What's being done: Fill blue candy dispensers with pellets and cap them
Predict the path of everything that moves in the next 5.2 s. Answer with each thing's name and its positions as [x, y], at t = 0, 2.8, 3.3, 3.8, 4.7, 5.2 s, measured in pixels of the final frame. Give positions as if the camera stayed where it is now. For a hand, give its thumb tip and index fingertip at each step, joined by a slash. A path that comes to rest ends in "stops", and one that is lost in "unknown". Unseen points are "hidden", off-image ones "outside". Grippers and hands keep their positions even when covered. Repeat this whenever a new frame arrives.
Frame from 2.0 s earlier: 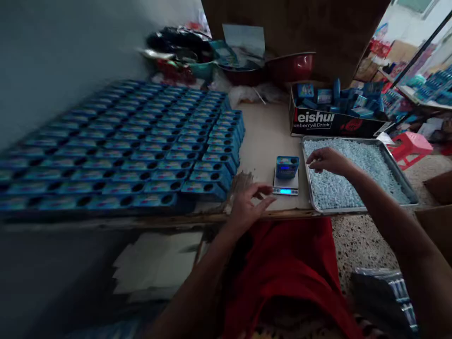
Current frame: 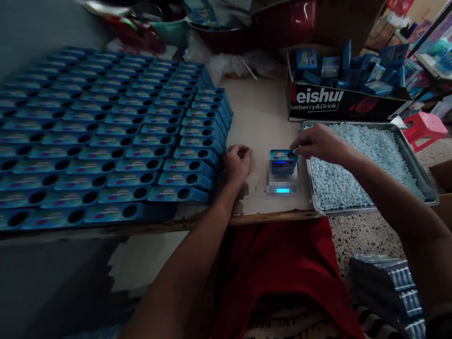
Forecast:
blue candy dispenser: hidden hidden hidden hidden [297, 88] [298, 114]
blue candy dispenser: hidden hidden hidden hidden [369, 68] [304, 125]
left hand: [249, 150]/[247, 151] [199, 212]/[165, 197] [292, 127]/[291, 118] [335, 97]/[340, 84] [304, 72]/[292, 78] [282, 94]/[298, 118]

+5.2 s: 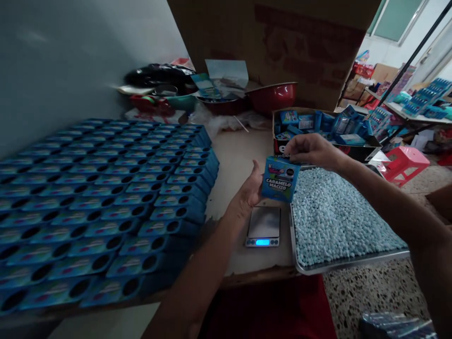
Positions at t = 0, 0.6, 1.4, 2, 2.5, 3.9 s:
blue candy dispenser: [276, 169] [278, 200] [308, 182] [310, 183] [314, 179] [316, 185]
blue candy dispenser: [280, 180] [278, 218] [310, 193] [309, 191] [314, 189] [314, 197]
left hand: [260, 154]/[279, 169] [289, 216]/[286, 204] [306, 199]/[306, 181] [312, 203]/[308, 181] [315, 198]/[311, 177] [320, 205]/[310, 182]
right hand: [287, 160]/[286, 154] [280, 194]/[277, 185] unknown

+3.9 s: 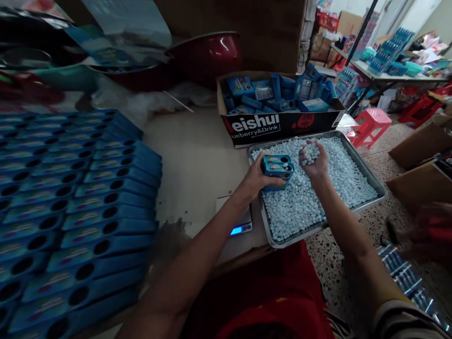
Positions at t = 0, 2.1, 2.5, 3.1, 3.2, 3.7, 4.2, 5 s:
right hand: [310, 140]/[308, 143] [312, 131]/[303, 135] [302, 123]/[293, 126] [296, 146]/[296, 140] [290, 157]/[296, 144] [295, 154]/[296, 157] [308, 129]/[296, 138] [316, 121]/[295, 133]

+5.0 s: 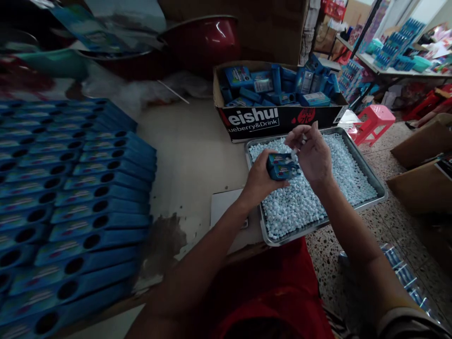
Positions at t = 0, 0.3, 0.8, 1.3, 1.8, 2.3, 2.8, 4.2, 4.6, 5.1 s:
blue candy dispenser: [281, 159] [273, 159] [267, 175] [275, 168] [273, 155] [277, 157] [275, 161] [226, 198] stops
blue candy dispenser: [283, 170] [276, 174] [266, 187] [277, 179] [278, 165] [284, 167] [294, 167] [221, 166] stops
left hand: [290, 184]/[279, 157] [287, 184]/[272, 159] [275, 205]/[267, 168] [283, 196]/[275, 164] [286, 181]/[274, 156] [292, 182]/[273, 148] [280, 171]/[276, 156] [182, 244]/[181, 238] [188, 239]/[188, 232] [190, 239]/[188, 235]
right hand: [316, 116]/[293, 128] [302, 160]/[301, 152] [285, 171]/[287, 166] [312, 124]/[301, 135] [301, 132]/[294, 140] [288, 178]/[292, 157] [297, 171]/[305, 161] [257, 206]/[261, 206] [258, 212]/[263, 213] [253, 202]/[252, 201]

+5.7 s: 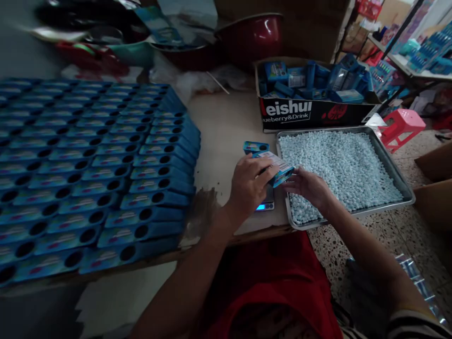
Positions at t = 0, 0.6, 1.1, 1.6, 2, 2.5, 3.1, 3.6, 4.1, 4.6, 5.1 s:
blue candy dispenser: [276, 169] [273, 178] [175, 99] [168, 111] hidden hidden hidden hidden hidden hidden hidden
blue candy dispenser: [256, 150] [256, 150] [256, 150] [256, 150] [259, 149] [284, 156] [251, 182] stops
left hand: [266, 175]/[278, 169] [275, 180]/[270, 172] [181, 102]/[162, 76] [184, 102]/[176, 100] [260, 155]/[265, 144] [280, 160]/[287, 151] [259, 188]/[253, 173] [209, 179]/[206, 168] [208, 169]/[202, 164] [214, 173]/[212, 169] [227, 183]/[226, 174]
right hand: [294, 164]/[289, 171] [282, 166]/[288, 169] [303, 157]/[308, 149] [280, 153]/[281, 147] [286, 145]/[286, 146] [296, 156]/[295, 154] [287, 159]/[289, 159] [261, 179]/[261, 171] [258, 182]/[256, 172] [257, 181]/[259, 176] [254, 177]/[255, 184]

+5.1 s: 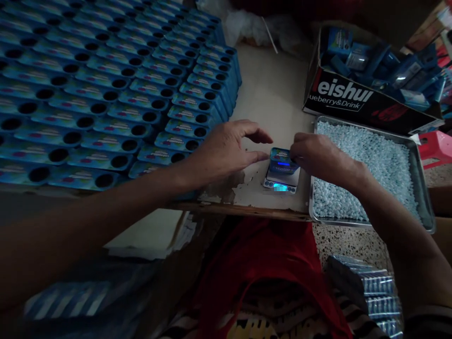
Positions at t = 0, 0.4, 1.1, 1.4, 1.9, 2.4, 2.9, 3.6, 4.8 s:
blue candy dispenser: [284, 161] [284, 161] [284, 161] [284, 161] [284, 161] [284, 161] [284, 161] [284, 161] [243, 55]
left hand: [270, 156]/[271, 145] [274, 157]/[270, 144] [274, 152]/[271, 142] [257, 153]/[257, 144] [259, 159]/[261, 151] [255, 159]/[258, 150] [251, 156]/[253, 150] [270, 158]/[270, 152] [252, 50]/[249, 51]
right hand: [293, 158]/[293, 165] [317, 165]/[314, 165] [328, 166]/[324, 163] [294, 155]/[289, 155] [331, 186]/[326, 185] [301, 160]/[301, 158] [283, 159]/[288, 156] [300, 187]/[301, 190] [353, 152]/[355, 151]

